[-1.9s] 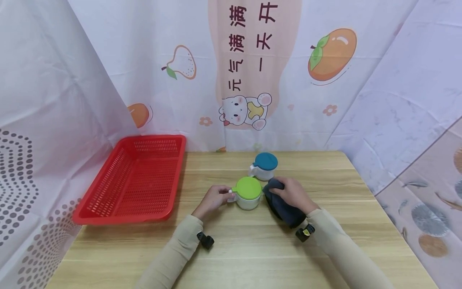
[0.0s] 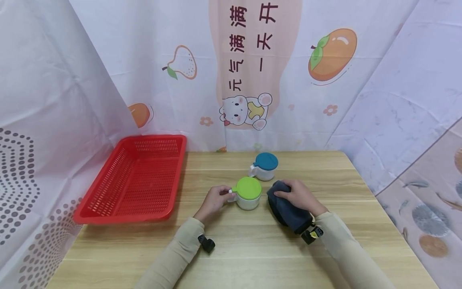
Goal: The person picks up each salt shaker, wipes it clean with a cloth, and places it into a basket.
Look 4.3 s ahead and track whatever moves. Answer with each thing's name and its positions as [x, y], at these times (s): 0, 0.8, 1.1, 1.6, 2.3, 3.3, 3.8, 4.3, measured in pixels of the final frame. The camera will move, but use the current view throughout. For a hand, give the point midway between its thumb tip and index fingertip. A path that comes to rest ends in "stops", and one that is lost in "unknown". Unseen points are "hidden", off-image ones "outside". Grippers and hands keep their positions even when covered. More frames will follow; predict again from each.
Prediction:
white salt shaker with green lid: [248, 193] [246, 191] [245, 190] [244, 185] [234, 172] [203, 141] [188, 135] [177, 132]
left hand: [233, 194] [231, 194] [230, 193] [227, 188] [217, 175] [185, 143] [170, 138] [158, 136]

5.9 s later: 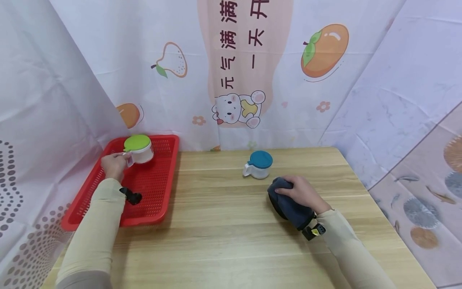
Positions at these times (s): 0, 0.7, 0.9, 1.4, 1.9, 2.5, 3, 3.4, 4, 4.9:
white salt shaker with green lid: [139, 149] [133, 158] [130, 159] stops
left hand: [123, 153] [119, 164] [117, 166] [114, 169] [111, 167] [107, 147] [118, 138] [127, 137] [150, 136] [179, 138]

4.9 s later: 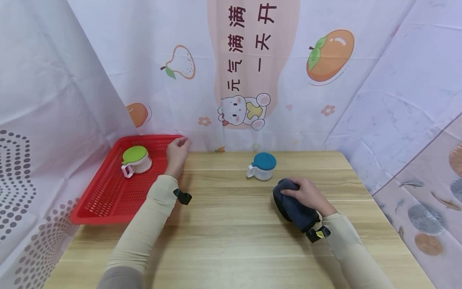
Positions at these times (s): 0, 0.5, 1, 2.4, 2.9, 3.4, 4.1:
left hand: [185, 138] [203, 145] [219, 152] [251, 166] [254, 165] stops

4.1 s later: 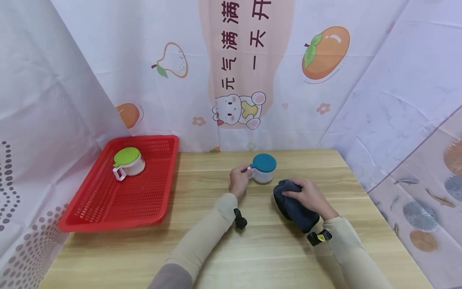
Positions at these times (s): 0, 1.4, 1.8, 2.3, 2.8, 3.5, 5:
white salt shaker with blue lid: [263, 168] [249, 175] [250, 179] [247, 183] [242, 186] stops
dark gray cloth: [295, 207] [292, 208] [291, 209] [292, 208] [291, 209] [292, 210] [284, 206]
left hand: [252, 167] [236, 175] [236, 179] [233, 184] [228, 187] [227, 188] [230, 194]

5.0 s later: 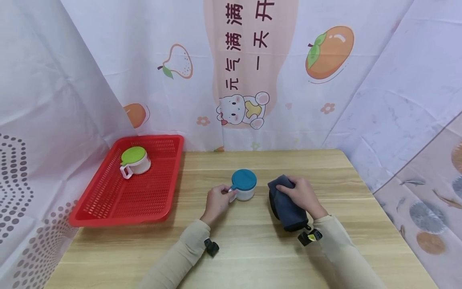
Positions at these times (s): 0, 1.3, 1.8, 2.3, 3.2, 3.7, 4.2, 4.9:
dark gray cloth: [287, 206] [270, 210] [262, 214] [255, 217] [258, 218] [264, 217] [258, 217] [253, 217]
right hand: [278, 184] [261, 190] [256, 198] [249, 200] [253, 201] [257, 201] [250, 201] [246, 201]

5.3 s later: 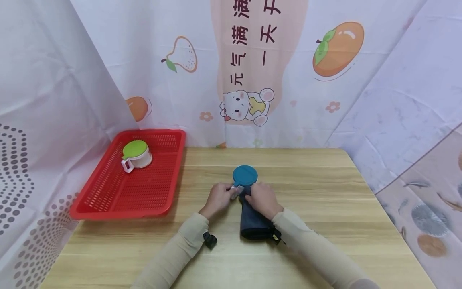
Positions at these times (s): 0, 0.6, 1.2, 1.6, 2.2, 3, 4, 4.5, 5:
dark gray cloth: [256, 216] [268, 213] [269, 215] [270, 213] [276, 207] [271, 207] [263, 208] [269, 207] [267, 210]
right hand: [249, 199] [260, 195] [257, 198] [258, 197] [265, 191] [269, 191] [260, 190] [264, 189] [263, 193]

